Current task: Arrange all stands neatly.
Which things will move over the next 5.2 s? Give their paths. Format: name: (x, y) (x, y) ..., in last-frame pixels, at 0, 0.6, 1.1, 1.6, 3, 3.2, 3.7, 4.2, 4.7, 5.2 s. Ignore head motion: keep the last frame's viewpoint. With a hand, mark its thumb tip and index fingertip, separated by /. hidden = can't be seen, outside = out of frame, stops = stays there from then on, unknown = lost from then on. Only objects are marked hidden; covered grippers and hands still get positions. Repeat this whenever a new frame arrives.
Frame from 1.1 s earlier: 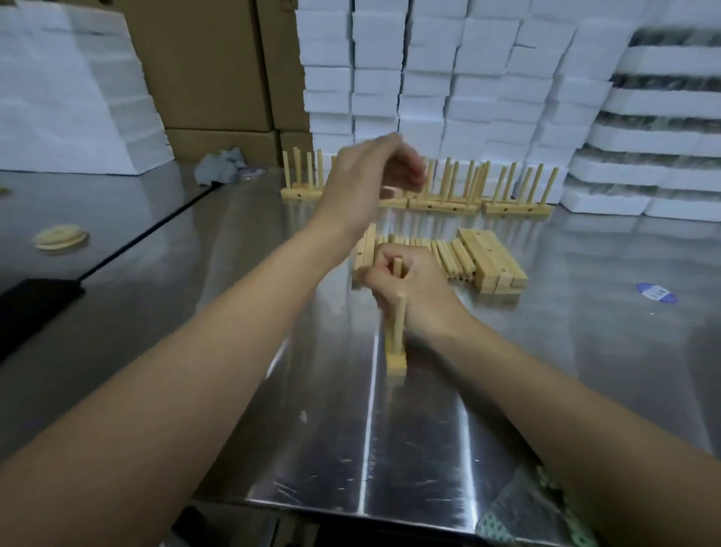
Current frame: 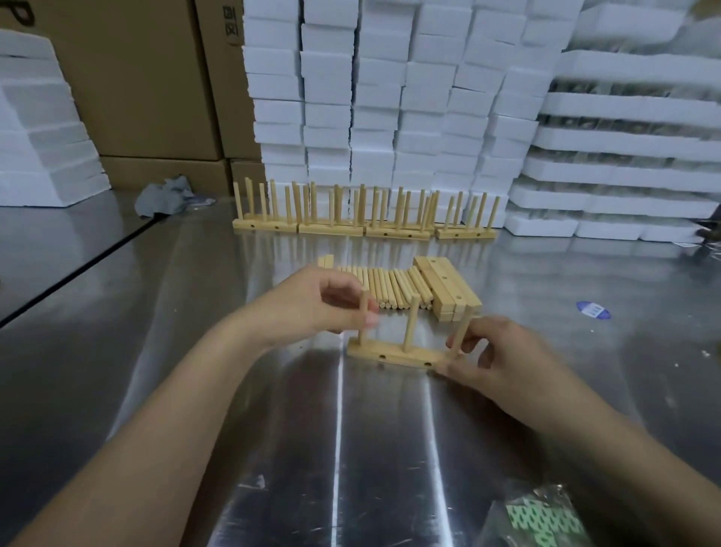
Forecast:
wooden stand with three pegs: (404, 347) (481, 216) (481, 241) (471, 235) (460, 231) (461, 230) (461, 229) (462, 229) (458, 216) (458, 216)
left hand: (379, 321)/(377, 313) (283, 256)/(296, 253) (278, 274)/(294, 266) (281, 273)/(291, 269) (281, 275)/(289, 271) (280, 274)/(288, 269) (280, 276)/(291, 272) (282, 276)/(294, 271) (277, 281)/(294, 273) (282, 276)/(301, 269)
right hand: (438, 362)/(452, 357) (514, 225)/(512, 229) (504, 249)/(505, 254) (478, 245)/(491, 237) (465, 241)/(486, 241) (466, 242)/(485, 244) (452, 236)/(483, 244) (457, 236)/(482, 238) (419, 238)/(413, 236) (414, 232)/(417, 236)

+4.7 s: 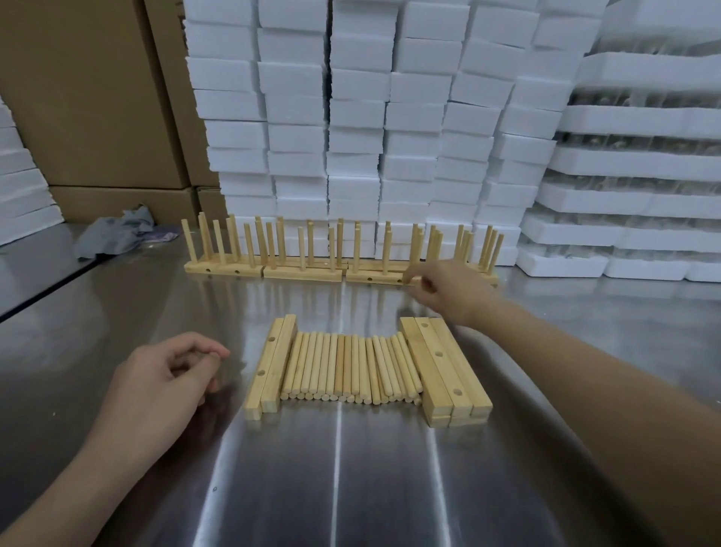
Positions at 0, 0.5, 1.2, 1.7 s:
right hand: (410, 287)/(403, 283) (404, 278)/(409, 281) (327, 281)/(330, 280) (265, 280)/(259, 271)

